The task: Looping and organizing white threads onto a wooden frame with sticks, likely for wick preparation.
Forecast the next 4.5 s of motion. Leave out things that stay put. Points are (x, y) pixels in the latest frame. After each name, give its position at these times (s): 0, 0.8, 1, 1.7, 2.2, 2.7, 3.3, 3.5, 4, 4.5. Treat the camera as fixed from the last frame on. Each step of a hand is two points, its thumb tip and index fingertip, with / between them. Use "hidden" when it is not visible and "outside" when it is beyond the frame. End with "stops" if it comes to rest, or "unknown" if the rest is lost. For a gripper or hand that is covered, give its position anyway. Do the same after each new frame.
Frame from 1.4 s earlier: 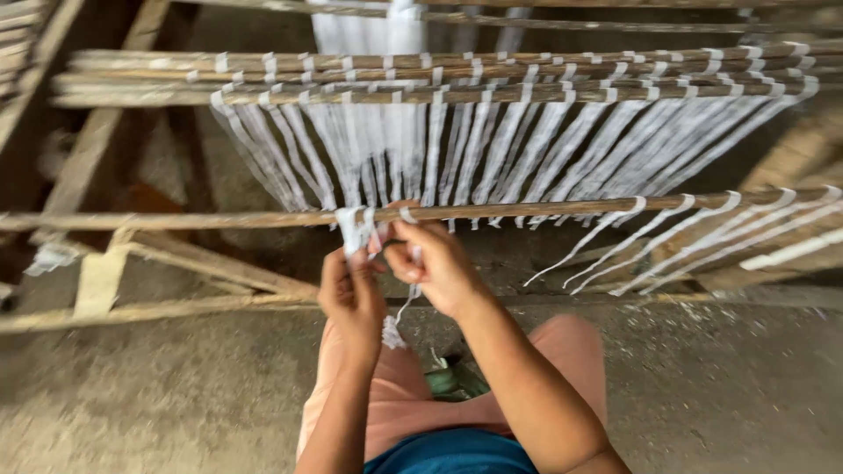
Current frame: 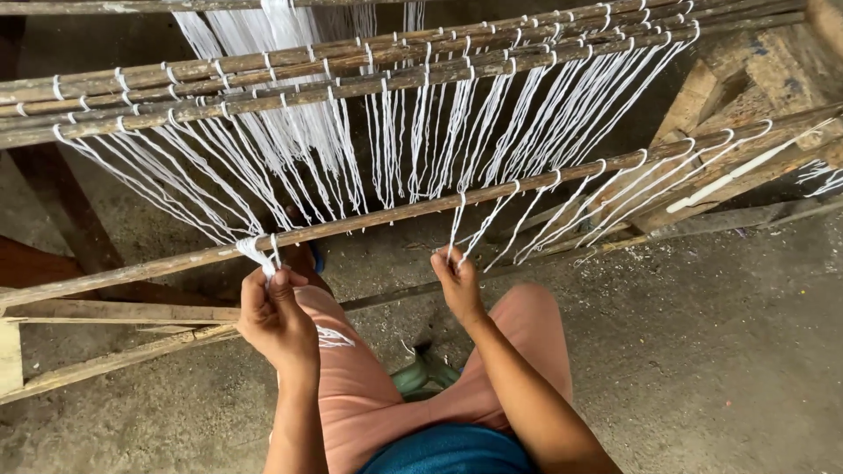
bunch of white threads: (259, 255) (266, 257) (263, 260) (253, 260) (252, 257) (261, 258) (247, 255) (231, 257) (237, 263) (239, 259)
white thread loop: (454, 232) (438, 236) stops
white thread loop: hidden (286, 263) (309, 261) (336, 269) (402, 248) (415, 255) (410, 244) stops
white thread loop: hidden hidden hidden (294, 260) (370, 246) (389, 261) (367, 253) stops
white thread loop: hidden hidden hidden hidden hidden hidden (208, 307) (221, 307) (229, 288) (244, 283)
left hand: (276, 272)/(288, 274) (268, 276)/(282, 268) (268, 284)/(275, 277) (259, 282)/(273, 285) (261, 278)/(271, 279) (265, 277)/(279, 272) (235, 274)/(244, 267) (220, 280)/(235, 271) (233, 287)/(251, 275) (239, 281)/(258, 276)
right hand: (437, 257)/(438, 270) (289, 269)/(284, 252) (301, 266)/(295, 261) (322, 235)/(301, 254) (405, 214)/(365, 245) (388, 338)/(402, 343) (280, 250)/(273, 241) (295, 245)/(282, 246) (253, 250)/(253, 249) (259, 270)/(259, 263)

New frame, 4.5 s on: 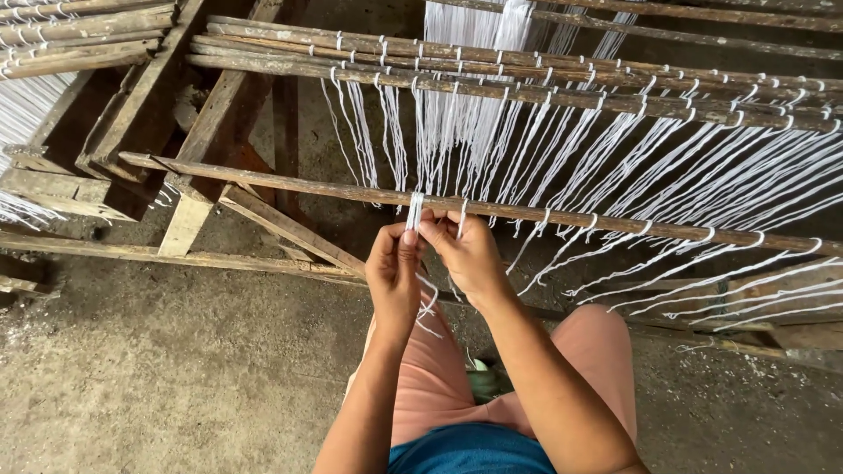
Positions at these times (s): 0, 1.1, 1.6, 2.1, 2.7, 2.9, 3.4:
bunch of white threads: (415, 213) (368, 208) (373, 208) (372, 206) (342, 200) (343, 205) (351, 215)
white thread loop: (460, 230) (479, 239) (480, 251) stops
white thread loop: hidden (468, 229) (454, 244) (426, 244) stops
white thread loop: hidden hidden hidden hidden (414, 225) (413, 228) (438, 245)
left hand: (408, 232)/(422, 234) (366, 220)/(379, 226) (366, 220)/(382, 225) (359, 225)/(369, 221) (333, 217)/(341, 214) (334, 226)/(342, 222) (334, 249)/(346, 247)
right hand: (421, 229)/(422, 224) (488, 211)/(447, 226) (441, 271)/(434, 285) (421, 308)/(429, 332) (410, 230)/(394, 235) (407, 262)/(400, 264) (429, 316)/(430, 314)

